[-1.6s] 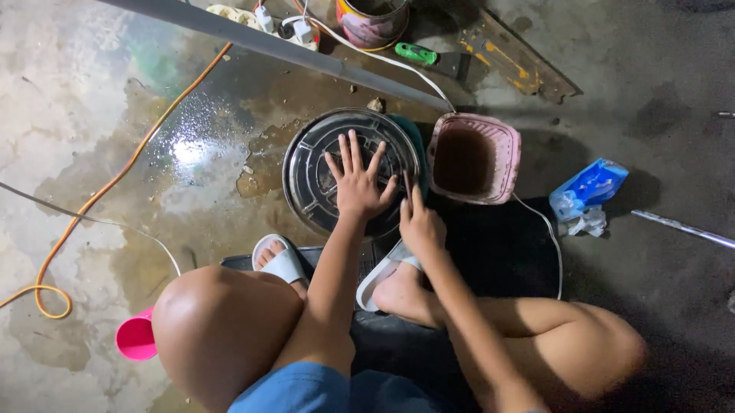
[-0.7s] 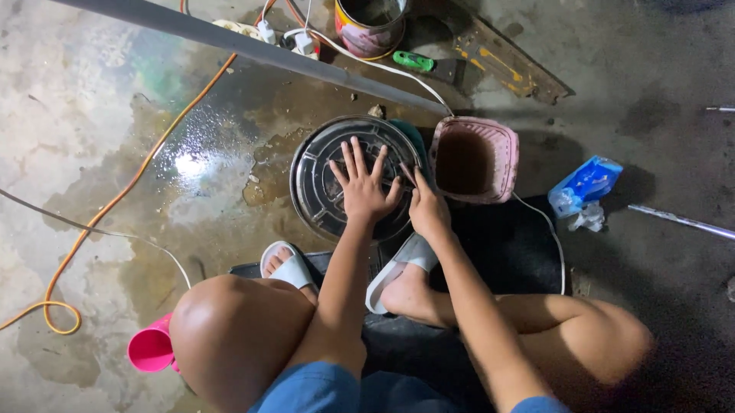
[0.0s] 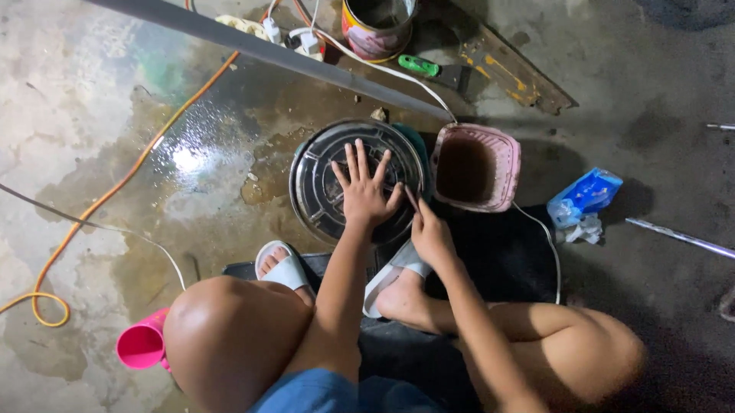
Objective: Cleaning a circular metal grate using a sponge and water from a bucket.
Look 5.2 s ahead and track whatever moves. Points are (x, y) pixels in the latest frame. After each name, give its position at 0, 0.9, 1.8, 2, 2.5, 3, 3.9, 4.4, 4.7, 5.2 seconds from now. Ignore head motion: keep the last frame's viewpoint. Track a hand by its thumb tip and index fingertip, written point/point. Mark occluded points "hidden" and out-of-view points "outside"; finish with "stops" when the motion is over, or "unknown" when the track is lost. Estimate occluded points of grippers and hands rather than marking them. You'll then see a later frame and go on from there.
right hand: (417, 219)/(418, 201) (414, 224)/(417, 208) (409, 226)/(414, 211) (416, 222)/(419, 207) (415, 213)/(416, 195) (414, 226)/(415, 204) (409, 202)/(416, 189) (404, 214)/(415, 203) (407, 195)/(420, 190) (400, 222)/(417, 212)

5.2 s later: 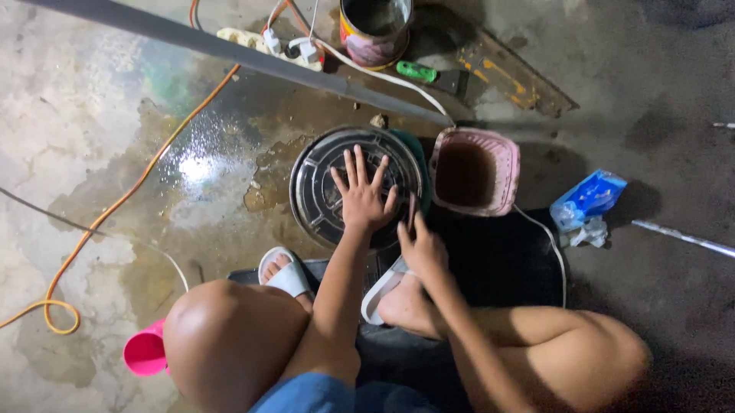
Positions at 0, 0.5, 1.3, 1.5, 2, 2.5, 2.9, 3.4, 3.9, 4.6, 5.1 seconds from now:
reddish-brown scrubbing sponge: (412, 208) (412, 210) (411, 208) (414, 191) (411, 207) (432, 140) (466, 181) (463, 179) (423, 187) (427, 181) (428, 181)
right hand: (398, 227)/(416, 216) (403, 229)/(417, 216) (412, 225)/(418, 214) (414, 208)/(419, 197) (412, 225)/(417, 210) (429, 153)/(427, 156) (469, 191)/(472, 190) (465, 191)/(473, 190) (423, 201)/(427, 194) (421, 188)/(432, 190) (424, 192)/(432, 194)

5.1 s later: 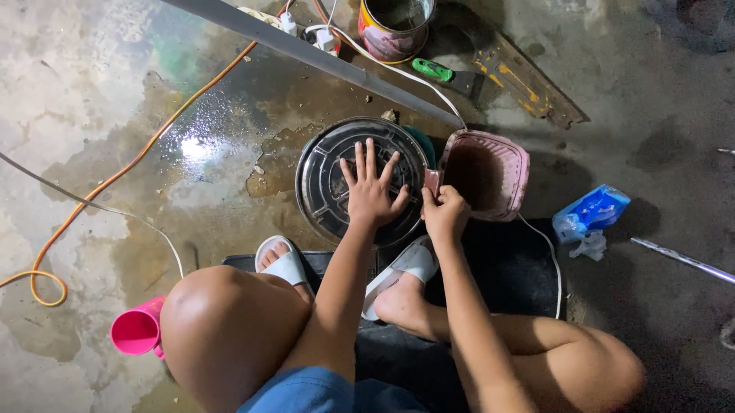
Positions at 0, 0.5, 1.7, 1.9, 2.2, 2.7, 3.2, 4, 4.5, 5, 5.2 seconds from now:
reddish-brown scrubbing sponge: (432, 182) (427, 207) (430, 202) (430, 197) (423, 188) (433, 192) (432, 179) (423, 190) (424, 188) (414, 195) (410, 154)
left hand: (405, 190)/(396, 153) (405, 189)/(396, 151) (409, 191)/(402, 151) (406, 197)/(400, 156) (407, 223)/(399, 165) (405, 219)/(410, 162) (403, 232)/(404, 159) (393, 230)/(395, 156) stops
right hand: (427, 193)/(435, 195) (424, 206)/(430, 214) (423, 204)/(427, 218) (421, 199)/(428, 207) (419, 197)/(422, 199) (432, 202)/(431, 204) (431, 190)/(433, 192) (423, 199)/(424, 209) (424, 198)/(426, 209) (417, 205)/(416, 206) (417, 163)/(416, 164)

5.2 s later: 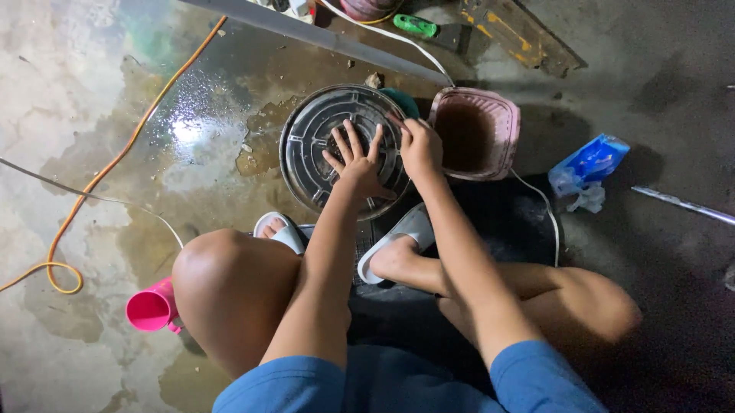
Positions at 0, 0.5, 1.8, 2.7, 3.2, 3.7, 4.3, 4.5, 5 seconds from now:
reddish-brown scrubbing sponge: (395, 120) (403, 143) (406, 161) (404, 136) (409, 148) (390, 113) (403, 151) (398, 126) (398, 126)
left hand: (391, 199)/(376, 125) (391, 198)/(374, 126) (391, 198)/(375, 123) (392, 195)/(375, 121) (391, 196)/(376, 123) (390, 198)/(376, 124) (387, 190)/(373, 118) (396, 188)/(371, 117) (395, 185)/(369, 116)
right hand: (404, 130)/(402, 131) (407, 156)/(408, 158) (405, 174)/(408, 179) (409, 148)/(410, 151) (408, 161)/(413, 167) (396, 120)/(397, 119) (406, 163)/(407, 173) (406, 136)/(407, 140) (405, 138)/(407, 144)

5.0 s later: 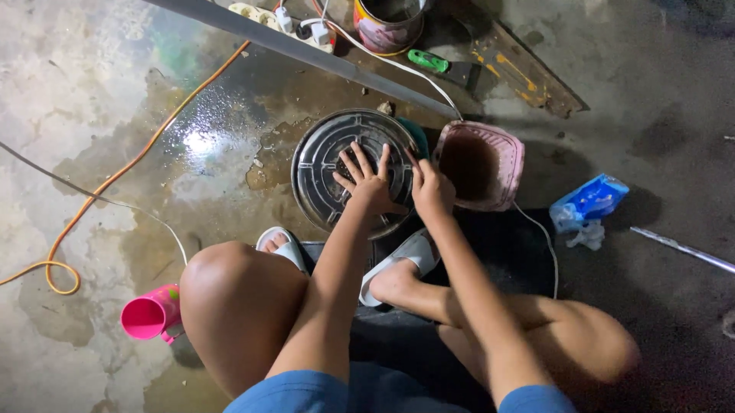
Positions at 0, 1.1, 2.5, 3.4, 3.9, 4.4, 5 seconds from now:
reddish-brown scrubbing sponge: (410, 157) (417, 182) (399, 134) (408, 160) (400, 146) (405, 156) (415, 165)
right hand: (417, 169)/(418, 175) (410, 198)/(418, 190) (410, 151)/(403, 132) (413, 178)/(416, 159) (412, 154)/(407, 137) (408, 170)/(413, 148) (412, 183)/(420, 167)

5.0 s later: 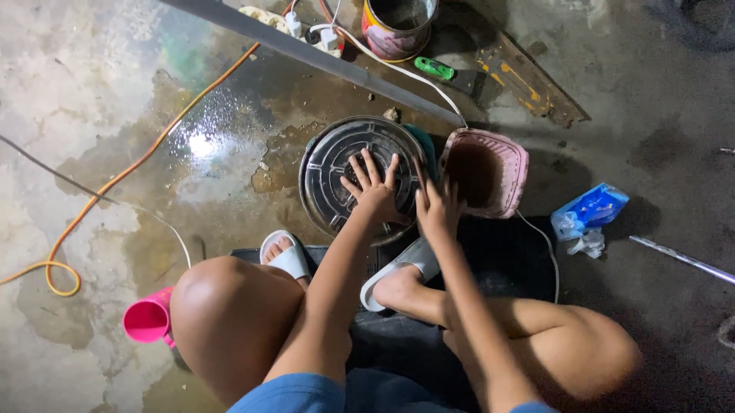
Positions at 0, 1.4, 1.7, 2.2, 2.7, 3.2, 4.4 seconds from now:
reddish-brown scrubbing sponge: (419, 174) (418, 173) (419, 174) (419, 185) (412, 152) (415, 167) (405, 145)
right hand: (416, 192)/(424, 177) (414, 188)/(423, 176) (413, 190)/(421, 178) (414, 198)/(422, 187) (419, 165)/(417, 149) (419, 183)/(421, 165) (408, 158)/(405, 138)

